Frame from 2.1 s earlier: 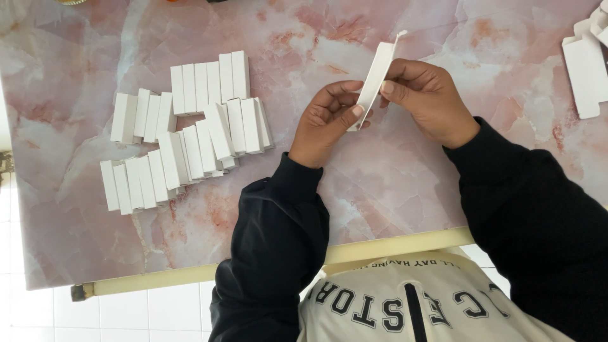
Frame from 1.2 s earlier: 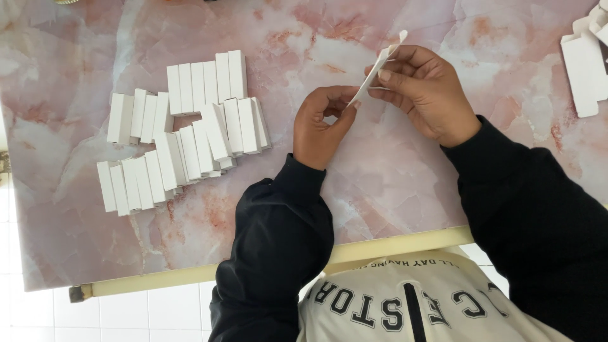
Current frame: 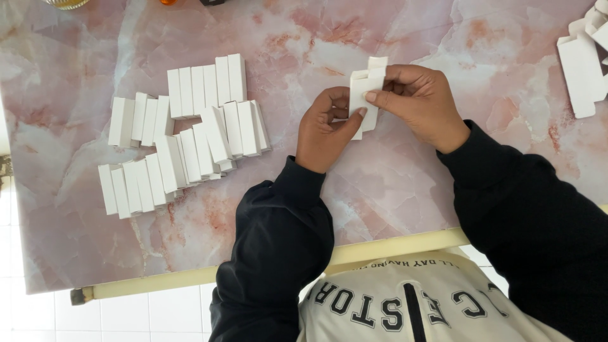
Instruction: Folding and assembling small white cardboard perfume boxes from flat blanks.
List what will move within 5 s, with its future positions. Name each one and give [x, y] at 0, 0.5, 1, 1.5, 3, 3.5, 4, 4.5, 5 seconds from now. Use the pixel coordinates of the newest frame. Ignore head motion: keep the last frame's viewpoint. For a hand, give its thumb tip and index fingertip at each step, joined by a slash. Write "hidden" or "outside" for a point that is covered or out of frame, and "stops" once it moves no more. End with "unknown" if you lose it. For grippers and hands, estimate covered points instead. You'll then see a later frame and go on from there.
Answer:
small white cardboard perfume box: [366, 98] [372, 91] [375, 85] [371, 99] [358, 121] [346, 109] [342, 118] [341, 113] [343, 113]
left hand: [364, 112]/[358, 96] [375, 117]/[368, 90] [375, 116]/[364, 83] [353, 110]/[364, 92] [345, 146]/[339, 127] [307, 120]/[304, 104] [323, 127]/[308, 107] [323, 130]/[298, 116] [332, 133]/[309, 126]
right hand: [367, 97]/[362, 76] [374, 90]/[386, 87] [374, 87]/[389, 82] [363, 96]/[373, 93] [360, 101]/[370, 96] [358, 110]/[364, 100] [352, 121]/[355, 112] [350, 109]/[355, 100] [353, 110]/[357, 102]

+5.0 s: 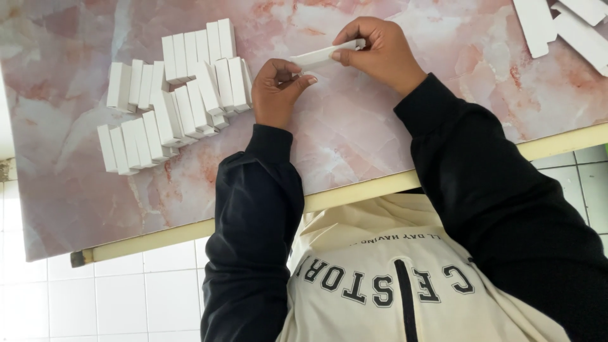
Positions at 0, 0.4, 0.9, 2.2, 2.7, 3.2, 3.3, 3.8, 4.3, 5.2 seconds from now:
small white cardboard perfume box: [324, 56] [318, 52] [320, 50] [329, 57] [327, 68] [339, 69] [334, 68] [329, 31] [317, 52] [321, 46]
left hand: [316, 77]/[295, 71] [306, 69]/[294, 61] [301, 66]/[291, 50] [303, 65]/[300, 45] [306, 62]/[301, 60] [322, 73]/[312, 65] [318, 69]/[308, 64] [296, 57]/[296, 49] [293, 58]/[288, 58] [295, 58]/[289, 48]
right hand: [333, 54]/[336, 45] [339, 44]/[341, 30] [348, 27]/[346, 25] [334, 65]/[335, 55] [328, 74]/[333, 63] [330, 59]/[337, 60] [328, 61]/[334, 60] [353, 19]/[363, 3] [337, 56]/[332, 38] [336, 46]/[331, 35]

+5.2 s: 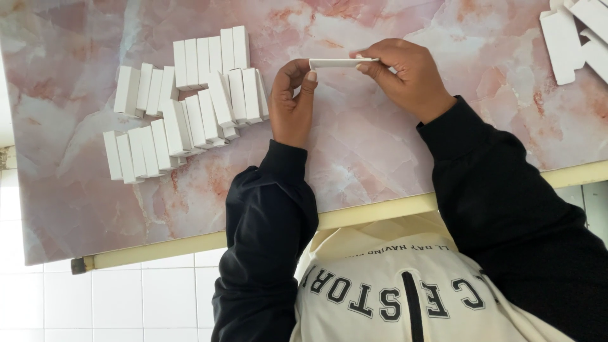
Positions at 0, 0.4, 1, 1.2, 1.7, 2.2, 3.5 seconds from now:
small white cardboard perfume box: [342, 64] [356, 56] [346, 59] [341, 58] [336, 64] [334, 67] [340, 69]
left hand: [314, 75]/[308, 63] [329, 85]/[320, 65] [323, 79]/[304, 64] [318, 76]/[304, 62] [307, 73]/[299, 57] [309, 72]/[298, 59] [314, 74]/[305, 58]
right hand: [358, 66]/[354, 54] [371, 47]/[367, 50] [363, 57]/[356, 44] [375, 45]/[357, 40] [369, 53]/[370, 45] [379, 41]/[374, 53] [370, 48]/[371, 57]

